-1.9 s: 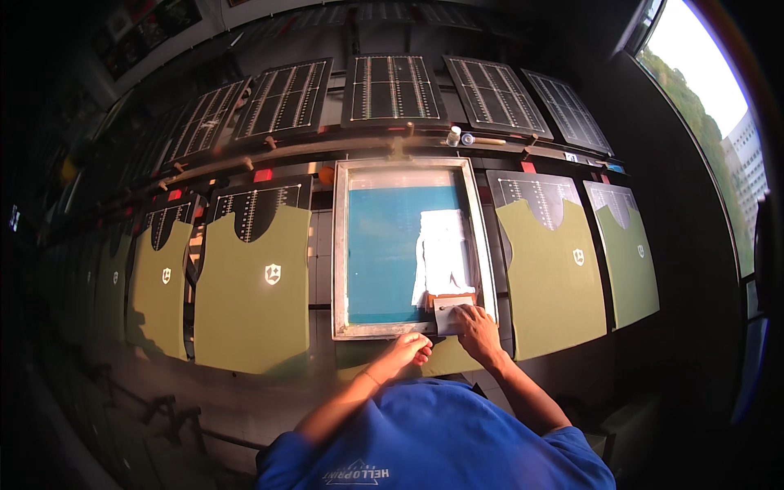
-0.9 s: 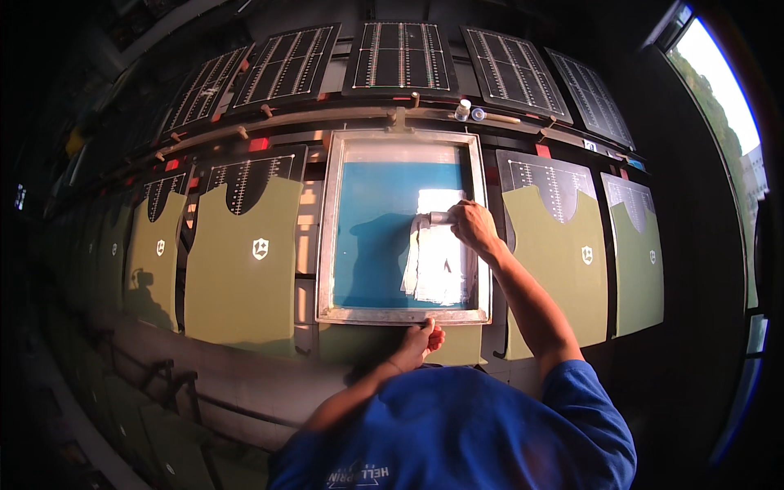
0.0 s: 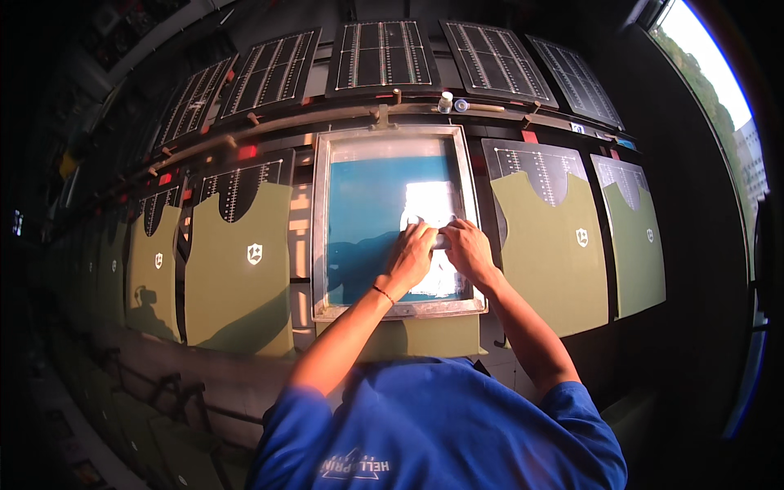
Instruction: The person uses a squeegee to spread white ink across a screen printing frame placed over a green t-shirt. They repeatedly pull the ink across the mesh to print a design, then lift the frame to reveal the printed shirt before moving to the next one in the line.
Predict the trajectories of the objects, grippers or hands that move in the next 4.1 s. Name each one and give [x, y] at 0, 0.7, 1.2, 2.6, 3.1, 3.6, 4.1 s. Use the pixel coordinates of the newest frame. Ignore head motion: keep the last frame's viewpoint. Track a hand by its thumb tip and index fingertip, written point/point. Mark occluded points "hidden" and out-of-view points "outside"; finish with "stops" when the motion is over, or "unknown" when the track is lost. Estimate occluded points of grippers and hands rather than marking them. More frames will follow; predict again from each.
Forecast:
aluminum screen printing frame with blue mesh: [396, 219] [396, 219] [396, 219] [537, 227] [546, 216] [536, 216] [534, 217]
squeegee with metal handle: [436, 236] [436, 212] [430, 292] [560, 290] stops
left hand: [428, 246]/[433, 239] [424, 222]/[431, 212] [424, 321]/[430, 302] [461, 281]/[448, 280] [491, 267]/[471, 268] [459, 272]/[454, 273] [463, 275]/[460, 277]
right hand: [451, 247]/[444, 235] [447, 220]/[442, 216] [443, 317]/[437, 295] [601, 278]/[593, 288] [603, 261]/[595, 266] [599, 260]/[591, 265] [592, 263]/[585, 267]

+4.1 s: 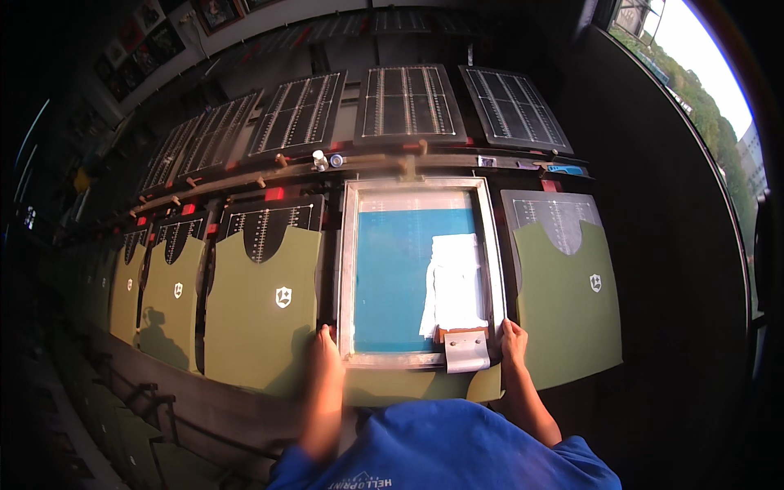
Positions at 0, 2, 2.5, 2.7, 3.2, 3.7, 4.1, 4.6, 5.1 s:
aluminum screen printing frame with blue mesh: [420, 269] [422, 270] [422, 270] [422, 270] [422, 270] [422, 270] [423, 265] [488, 275] [571, 269]
squeegee with metal handle: [464, 348] [459, 298] [455, 348] [455, 325] [458, 314] [456, 346] [598, 328] stops
left hand: [327, 325]/[334, 327] [450, 315]/[456, 299] [445, 359]/[455, 343] [445, 336]/[454, 321] [449, 326]/[459, 311] [390, 332]/[376, 318] [327, 311]/[326, 310] [395, 336]/[397, 343] [501, 325]/[500, 323]
right hand: [506, 320]/[501, 324] [471, 304]/[466, 296] [469, 350]/[464, 342] [468, 327]/[461, 318] [472, 321]/[466, 309] [474, 346]/[481, 324] [498, 315]/[490, 323] [567, 319]/[558, 331] [623, 305]/[619, 316]

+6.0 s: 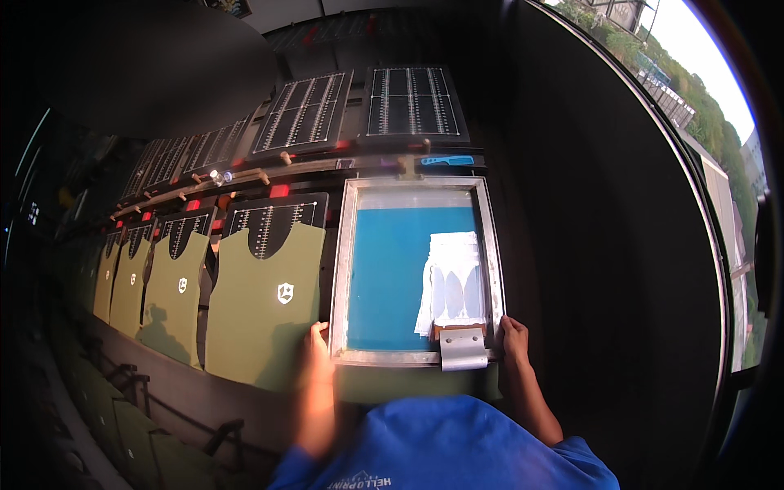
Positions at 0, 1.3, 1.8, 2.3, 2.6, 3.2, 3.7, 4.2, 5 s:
squeegee with metal handle: [462, 345] [461, 334] [454, 265] [457, 340] [456, 271] [456, 332] [461, 294] [464, 337] outside
left hand: [317, 322]/[327, 322] [453, 364]/[457, 371] [452, 360]/[457, 370] [447, 364]/[435, 359] [445, 289]/[452, 270] [449, 341]/[456, 326] [452, 308]/[463, 291] [402, 334]/[390, 318] [336, 309]/[337, 319]
right hand: [504, 316]/[497, 320] [473, 346]/[470, 333] [469, 271]/[465, 266] [469, 343]/[463, 330] [469, 275]/[464, 273] [467, 333]/[463, 326] [475, 300]/[467, 291] [475, 357]/[475, 334] [512, 307]/[503, 322]

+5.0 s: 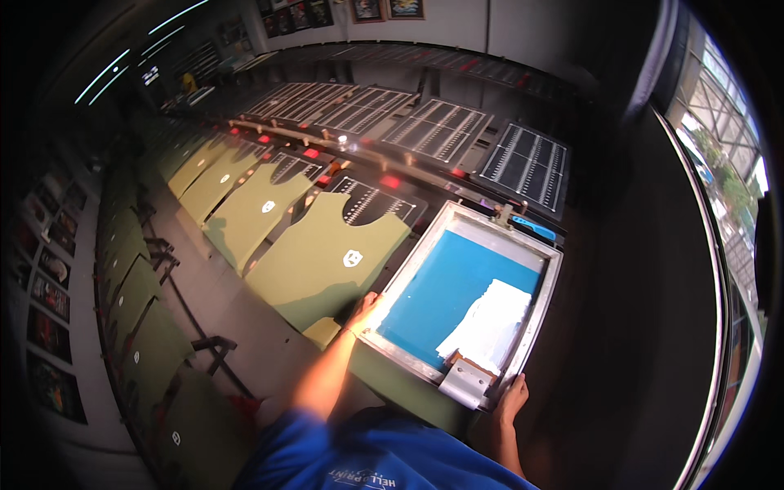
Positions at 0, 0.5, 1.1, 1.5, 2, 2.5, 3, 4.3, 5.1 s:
aluminum screen printing frame with blue mesh: [466, 304] [306, 322] outside outside outside outside outside outside outside
squeegee with metal handle: [468, 380] [468, 380] [468, 380] [468, 380] [468, 380] [468, 380] [468, 380] outside outside
left hand: [384, 295]/[378, 305] [284, 417]/[282, 413] outside outside outside outside outside outside outside
right hand: [523, 374]/[509, 383] [439, 316]/[431, 322] [239, 458]/[246, 456] [239, 488]/[245, 486] outside/[246, 487] [243, 486]/[251, 481] [244, 486]/[252, 479] outside outside

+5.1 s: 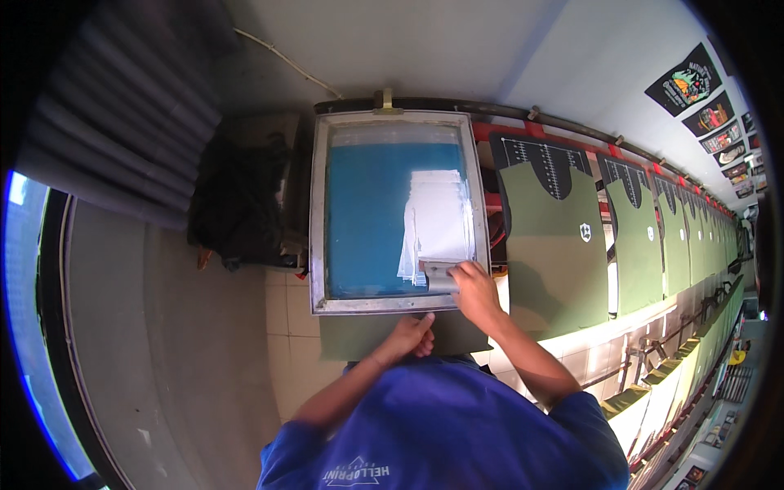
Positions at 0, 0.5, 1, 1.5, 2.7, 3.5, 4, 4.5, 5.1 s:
aluminum screen printing frame with blue mesh: [398, 208] [401, 209] [401, 209] [401, 209] [415, 209] [553, 210] [550, 209] [543, 208] [557, 208]
squeegee with metal handle: [445, 276] [440, 202] [442, 270] [439, 253] [589, 275] stops
left hand: [433, 316]/[429, 326] [430, 219]/[439, 206] [429, 283]/[437, 269] [430, 270]/[439, 253] [322, 274]/[321, 273] [489, 262]/[479, 261] [475, 261]/[470, 257] [466, 265]/[468, 264] [567, 291]/[565, 294]
right hand: [457, 290]/[452, 272] [460, 215]/[451, 205] [456, 282]/[449, 263] [459, 260]/[451, 249] [501, 263]/[498, 260] [600, 252]/[594, 251] [597, 251]/[592, 251] [591, 255]/[586, 254] [587, 291]/[587, 270]

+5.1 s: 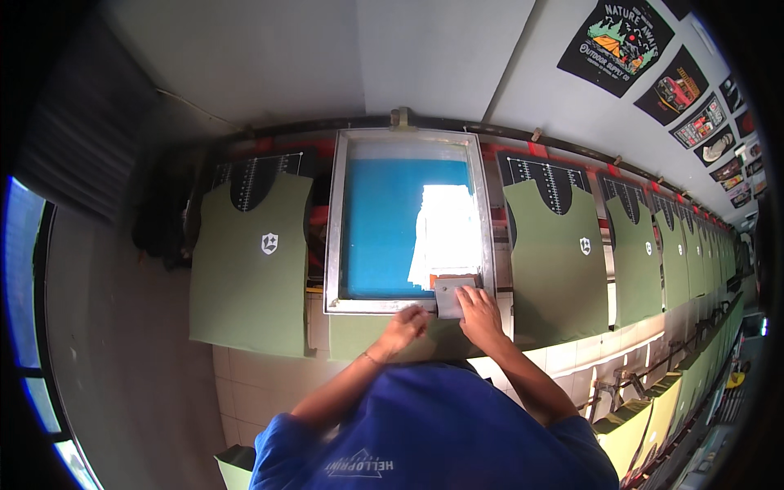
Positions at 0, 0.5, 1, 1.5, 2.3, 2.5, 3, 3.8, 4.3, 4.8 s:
aluminum screen printing frame with blue mesh: [409, 218] [409, 219] [409, 219] [412, 219] [412, 219] [412, 219] [412, 219] [428, 224] [552, 234] [551, 225]
squeegee with metal handle: [454, 294] [454, 216] [451, 279] [449, 218] [450, 212] [450, 230] [452, 292] [586, 292] stops
left hand: [422, 312]/[423, 316] [442, 312]/[448, 321] [444, 317]/[446, 327] [438, 229]/[445, 219] [439, 225]/[449, 213] [439, 241]/[450, 229] [426, 310]/[418, 287] [332, 270]/[339, 288] [480, 275]/[478, 286] [486, 262]/[482, 276]
right hand: [460, 316]/[460, 290] [467, 226]/[465, 218] [462, 286]/[459, 277] [464, 227]/[459, 225] [464, 220]/[459, 219] [463, 238]/[457, 232] [455, 311]/[453, 288] [504, 279]/[499, 278] [602, 281]/[598, 279] [600, 268]/[595, 267]

